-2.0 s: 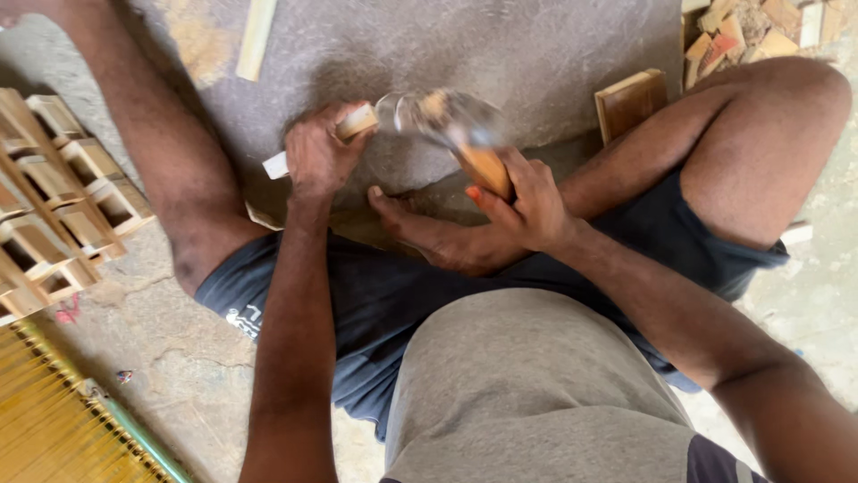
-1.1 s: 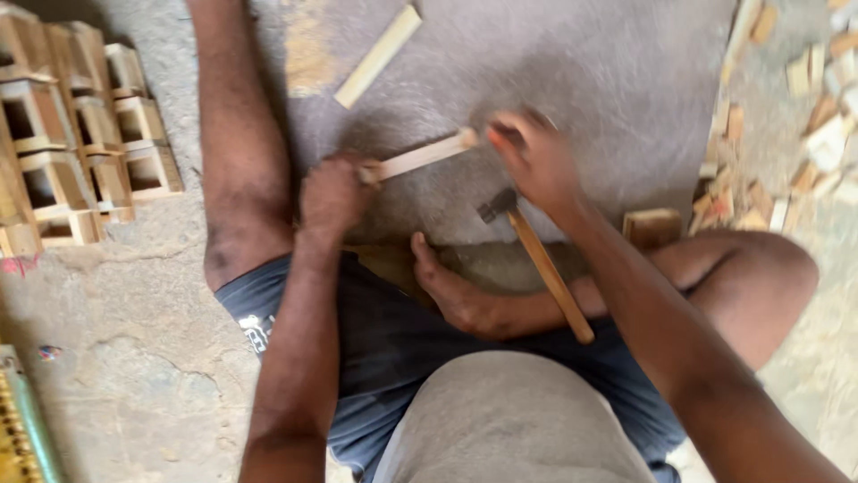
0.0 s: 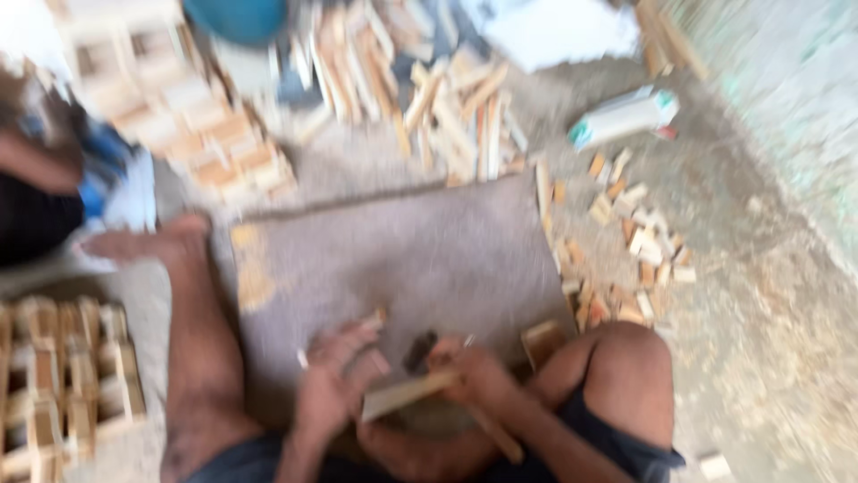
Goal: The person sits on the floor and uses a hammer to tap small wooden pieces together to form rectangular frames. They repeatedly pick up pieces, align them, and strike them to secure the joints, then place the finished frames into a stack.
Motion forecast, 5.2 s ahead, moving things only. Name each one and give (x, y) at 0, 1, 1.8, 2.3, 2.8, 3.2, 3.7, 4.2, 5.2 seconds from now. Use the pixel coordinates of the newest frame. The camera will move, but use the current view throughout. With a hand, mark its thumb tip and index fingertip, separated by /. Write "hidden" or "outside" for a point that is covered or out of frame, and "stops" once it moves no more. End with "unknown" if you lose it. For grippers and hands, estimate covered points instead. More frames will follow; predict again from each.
ball-peen hammer with wooden handle: (463, 396) (463, 396) (463, 396) (442, 361) (439, 369) (417, 333) (409, 331) (395, 301) (430, 334)
wooden slat with end blocks, forming a frame: (343, 339) (331, 362) (310, 332) (314, 320) (311, 332) (315, 330) (313, 327) (313, 324) (327, 327)
long pale wooden slat: (409, 393) (284, 391) (256, 371) (292, 312) (309, 326) (314, 325) (312, 323) (311, 321) (328, 331)
left hand: (379, 367)/(368, 338) (264, 365)/(276, 353) (226, 336)/(234, 315) (343, 299)/(331, 281) (357, 317)/(344, 297) (355, 316)/(347, 297) (353, 316)/(346, 298) (354, 319)/(338, 276) (369, 324)/(364, 304)
right hand: (434, 386)/(432, 373) (390, 328)/(383, 310) (468, 342)/(463, 317) (426, 375)/(433, 350) (421, 376)/(432, 358) (404, 340)/(408, 336) (396, 334)/(397, 325) (399, 331)/(399, 310) (423, 357)/(429, 360)

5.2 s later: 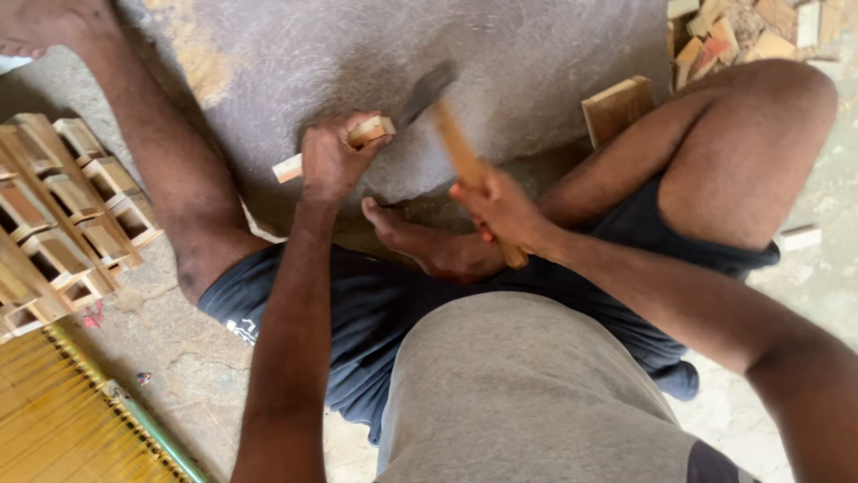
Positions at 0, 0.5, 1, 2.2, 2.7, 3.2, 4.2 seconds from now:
ball-peen hammer with wooden handle: (461, 154) (448, 174) (612, 223) (469, 186) stops
wooden slat with end blocks, forming a frame: (332, 150) (331, 159) (338, 148) (282, 113) outside hidden hidden
long pale wooden slat: (334, 156) (332, 164) (339, 153) (296, 171) hidden hidden hidden
left hand: (383, 143)/(373, 115) (380, 142)/(373, 118) (388, 144)/(379, 123) (231, 147)/(225, 137) (247, 142)/(255, 129) (224, 149)/(229, 133) (363, 78)/(354, 66)
right hand: (451, 187)/(461, 187) (438, 200)/(450, 201) (472, 215)/(482, 209) (322, 193)/(323, 136) outside outside outside

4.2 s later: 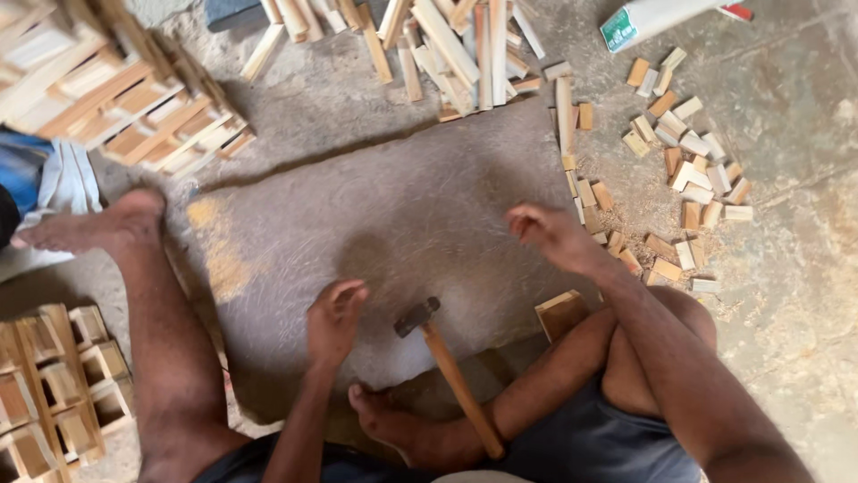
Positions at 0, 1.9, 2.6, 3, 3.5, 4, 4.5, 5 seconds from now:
long whitish wooden slat: hidden (281, 332) (276, 337) (294, 327) (287, 326) (291, 334) (286, 332) (309, 335)
small brown wooden block: hidden hidden hidden (698, 232) (720, 192) (481, 293) (353, 309) (358, 309)
left hand: (365, 288)/(359, 278) (282, 338)/(290, 322) (254, 321)/(278, 304) (272, 313)/(297, 299) (265, 313)/(285, 301) (265, 319)/(281, 306) (327, 316)/(314, 296) (353, 323)/(345, 300)
right hand: (522, 232)/(513, 221) (516, 248)/(515, 236) (754, 201)/(746, 200) (686, 231)/(691, 217) (730, 207)/(735, 185) (496, 302)/(483, 268) (351, 324)/(346, 301) (363, 318)/(358, 301)

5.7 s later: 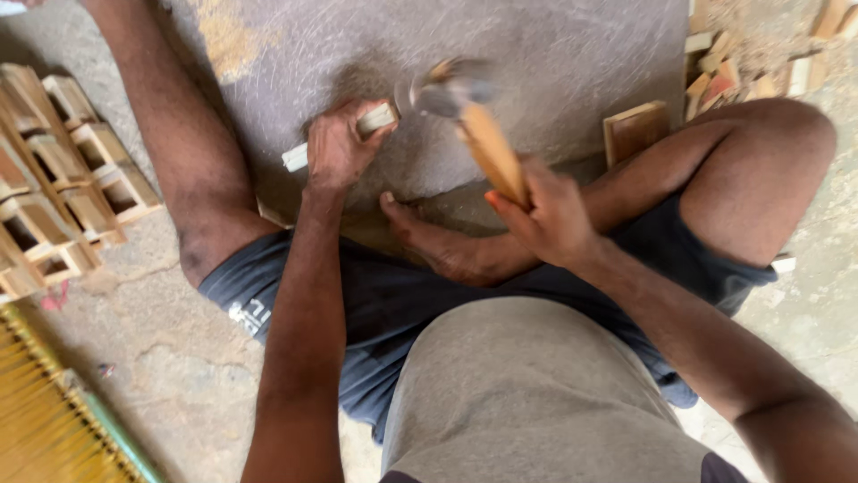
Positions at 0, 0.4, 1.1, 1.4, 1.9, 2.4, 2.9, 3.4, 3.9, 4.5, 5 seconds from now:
ball-peen hammer with wooden handle: (488, 145) (448, 145) (514, 213) (514, 213) (514, 213) (514, 213) (497, 187) (479, 145) (519, 192) stops
long whitish wooden slat: (338, 137) (324, 146) (373, 128) (389, 140) (306, 133) (345, 136) (350, 133) (352, 132) (359, 104) (344, 105) (364, 127)
small brown wooden block: (393, 115) (377, 123) (330, 87) (351, 102) hidden hidden hidden hidden (316, 135) hidden hidden
small tan wooden block: hidden hidden outside outside (401, 115) (403, 120) (406, 117) (410, 117) (404, 69) (385, 71) (417, 101)
long beige wooden slat: outside outside outside outside outside outside outside outside outside (357, 111) (317, 131)
left hand: (392, 127)/(381, 103) (380, 128)/(366, 109) (338, 107)/(319, 95) (420, 155)/(423, 134) (359, 110)/(346, 85) (403, 133)/(397, 99) (401, 130)/(392, 105) (413, 126)/(404, 97) (323, 138)/(315, 121) (353, 104)/(348, 71) (281, 101)/(272, 73)
right hand: (498, 200)/(506, 172) (484, 187)/(486, 162) outside outside (403, 133)/(394, 104) (406, 133)/(405, 115) (495, 199)/(509, 190) (488, 169)/(500, 151) outside (429, 52)/(417, 37) (417, 108)/(415, 89)

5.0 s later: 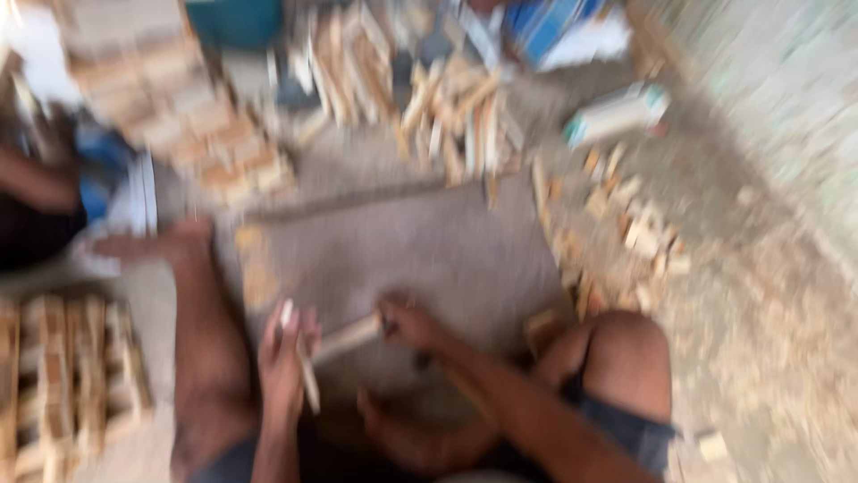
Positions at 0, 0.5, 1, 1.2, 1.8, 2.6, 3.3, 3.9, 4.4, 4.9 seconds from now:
ball-peen hammer with wooden handle: (465, 386) (454, 380) (456, 380) (435, 342) (451, 325) (428, 332) (412, 334) (456, 343) (463, 368) (463, 368)
long whitish wooden slat: (346, 338) (329, 338) (341, 337) (337, 339) (330, 319) (346, 323) (335, 336) (334, 323) (215, 302) hidden
long beige wooden slat: (302, 357) (322, 343) (309, 353) (309, 355) (313, 335) (312, 351) (342, 337) (367, 326) (325, 255) hidden
left hand: (292, 322)/(286, 308) (371, 327)/(359, 310) (371, 329)/(364, 311) (369, 326)/(364, 313) (333, 302)/(333, 292) (380, 322)/(373, 307) (378, 332)/(362, 302) (382, 302)/(382, 292) (245, 327)/(245, 318) (270, 294)/(276, 287)
right hand: (383, 328)/(382, 315) (449, 403)/(445, 358) (452, 384)/(459, 377) (447, 366)/(449, 335) (453, 351)/(460, 350) (433, 351)/(439, 358) (438, 352)/(435, 330) (455, 351)/(461, 324) (301, 315)/(307, 310) (229, 170)/(215, 169)

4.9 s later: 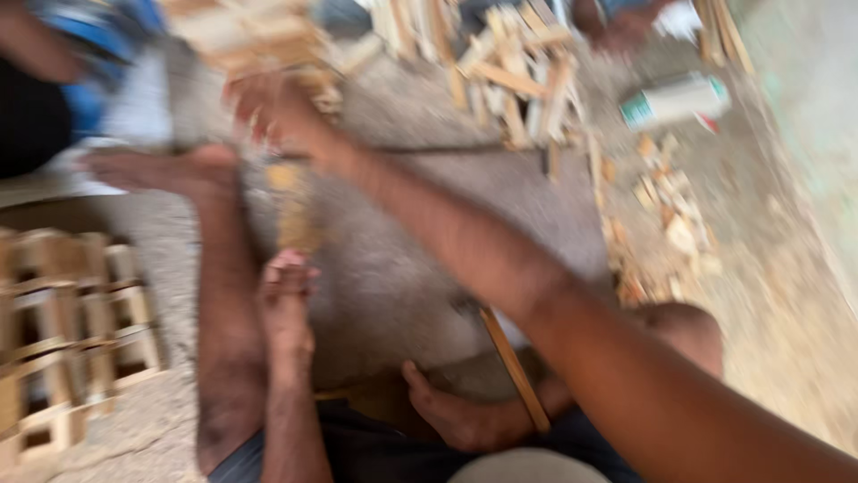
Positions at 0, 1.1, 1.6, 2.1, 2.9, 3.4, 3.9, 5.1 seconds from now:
ball-peen hammer with wooden handle: (507, 356) (507, 356) (507, 356) (507, 356) (507, 356) (507, 356) (507, 356) (465, 313)
short pale wooden slat: hidden (381, 296) (347, 284) (347, 281) (309, 277) (323, 273) (363, 300) (361, 294)
small pale wooden block: hidden (668, 167) (635, 178) (594, 199) (410, 327) (401, 290) (406, 291) (408, 288)
left hand: (293, 261)/(295, 252) (377, 274)/(390, 276) (339, 263)/(346, 260) (343, 262)/(331, 242) (289, 267)/(313, 247) (326, 263)/(314, 241) (394, 303)/(385, 280) (371, 301)/(361, 287)
right hand: (256, 106)/(238, 102) (546, 279)/(537, 266) (627, 185)/(638, 178) (588, 200)/(578, 202) (417, 330)/(410, 305) (403, 296)/(401, 278) (396, 303)/(392, 283) (486, 342)/(489, 337)

